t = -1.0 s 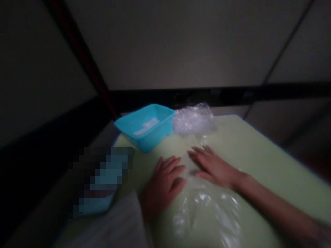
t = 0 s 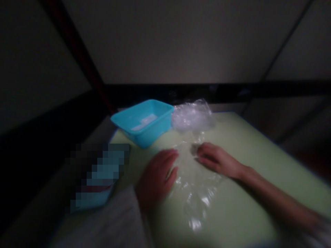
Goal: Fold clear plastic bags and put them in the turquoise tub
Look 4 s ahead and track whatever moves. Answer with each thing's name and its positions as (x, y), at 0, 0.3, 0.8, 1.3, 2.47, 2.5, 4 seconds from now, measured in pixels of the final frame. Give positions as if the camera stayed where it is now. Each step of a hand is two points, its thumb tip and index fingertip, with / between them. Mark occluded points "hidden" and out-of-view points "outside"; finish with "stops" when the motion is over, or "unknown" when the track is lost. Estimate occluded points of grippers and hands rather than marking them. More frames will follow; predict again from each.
clear plastic bag: (192, 180) (193, 181) (189, 176) (186, 160) (183, 160) (183, 160) (188, 160)
left hand: (175, 168)/(181, 157) (188, 191)/(192, 194) (187, 189)/(194, 192) (185, 190)/(191, 166) (191, 191)/(200, 183) (192, 192)/(200, 183) (190, 194)/(196, 172)
right hand: (200, 160)/(197, 161) (204, 189)/(204, 189) (208, 194)/(207, 203) (198, 175)/(200, 177) (204, 169)/(198, 165) (204, 169)/(199, 165) (208, 158)/(198, 145)

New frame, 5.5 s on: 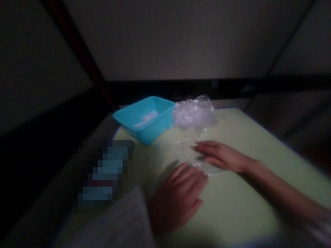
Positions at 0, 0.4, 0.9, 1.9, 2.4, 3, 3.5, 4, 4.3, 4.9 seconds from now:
clear plastic bag: (185, 157) (192, 161) (191, 173) (193, 189) (194, 180) (194, 188) (195, 188) (195, 189) stops
left hand: (203, 200)/(209, 181) (184, 173)/(187, 160) (176, 162)/(177, 152) (187, 178)/(193, 169) (208, 224)/(220, 205) (175, 163)/(181, 156) (171, 157)/(178, 154) (172, 155)/(174, 153) (179, 161)/(191, 162) (178, 159)/(192, 164)
right hand: (204, 162)/(194, 149) (207, 161)/(199, 156) (207, 172)/(203, 172) (206, 159)/(198, 162) (201, 152)/(194, 152) (203, 151)/(195, 145) (204, 151)/(195, 148) (205, 150)/(198, 149) (205, 155)/(205, 172) (207, 161)/(212, 177)

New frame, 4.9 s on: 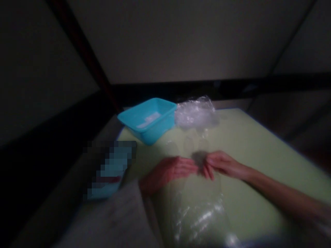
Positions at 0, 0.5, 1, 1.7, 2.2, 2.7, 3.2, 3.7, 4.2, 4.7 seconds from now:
clear plastic bag: (197, 189) (197, 188) (196, 187) (195, 190) (192, 187) (193, 170) (193, 163) (190, 157) stops
left hand: (180, 159)/(193, 163) (176, 156)/(190, 163) (172, 152)/(186, 158) (173, 157)/(188, 163) (177, 169)/(191, 170) (174, 201)/(196, 177) (179, 168)/(188, 176) (175, 163)/(186, 166) (167, 152)/(166, 142) (175, 162)/(177, 152)
right hand: (207, 160)/(213, 176) (207, 167)/(212, 181) (210, 155)/(217, 171) (222, 218)/(216, 204) (225, 225)/(226, 226) (218, 183)/(217, 182) (229, 199)/(211, 176) (207, 164)/(211, 170) (209, 158)/(207, 141) (206, 165)/(199, 149)

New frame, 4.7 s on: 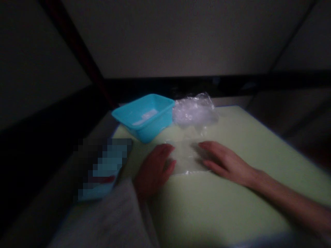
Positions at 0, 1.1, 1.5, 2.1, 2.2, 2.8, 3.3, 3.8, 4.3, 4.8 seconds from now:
clear plastic bag: (188, 157) (190, 154) (190, 154) (189, 155) (188, 155) (194, 166) (189, 167) (185, 155) (185, 154) (185, 153)
left hand: (173, 161)/(175, 151) (193, 201)/(195, 167) (188, 190)/(189, 161) (179, 179)/(182, 163) (179, 177)/(182, 162) (178, 168)/(172, 173) (179, 165)/(176, 155) (167, 153)/(159, 142) (169, 157)/(168, 147) (170, 159)/(173, 150)
right hand: (205, 164)/(198, 148) (203, 193)/(193, 156) (204, 192)/(192, 157) (211, 169)/(211, 170) (211, 166)/(209, 167) (219, 149)/(219, 152) (206, 148)/(208, 150) (210, 149)/(213, 143) (211, 150)/(207, 141) (213, 162)/(202, 151)

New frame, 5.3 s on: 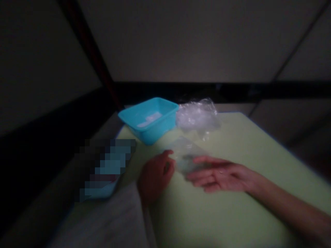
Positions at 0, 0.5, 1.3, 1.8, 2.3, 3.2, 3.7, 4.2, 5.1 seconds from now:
clear plastic bag: (189, 157) (187, 164) (190, 168) (190, 167) (191, 168) (188, 167) (187, 169) (191, 166) (190, 173)
left hand: (170, 163)/(174, 154) (170, 161)/(174, 153) (171, 162)/(175, 156) (170, 162)/(174, 157) (170, 162)/(175, 158) (201, 212)/(210, 200) (211, 241)/(221, 211) (197, 197)/(206, 184) (172, 158)/(175, 153)
right hand: (217, 174)/(195, 164) (213, 157)/(207, 153) (204, 180)/(193, 149) (204, 179)/(194, 149) (207, 173)/(198, 147) (202, 177)/(200, 153) (204, 165)/(201, 151) (207, 163)/(201, 147) (210, 181)/(201, 169)

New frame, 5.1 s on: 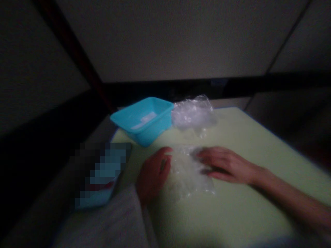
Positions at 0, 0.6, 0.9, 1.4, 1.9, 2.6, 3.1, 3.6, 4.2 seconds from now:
right hand: (209, 179)/(200, 167) (214, 195)/(222, 199) (213, 196)/(219, 199) (213, 200)/(220, 205) (218, 185)/(220, 191) (207, 184)/(195, 151) (208, 184)/(198, 149) (211, 186)/(200, 149) (215, 192)/(200, 148)

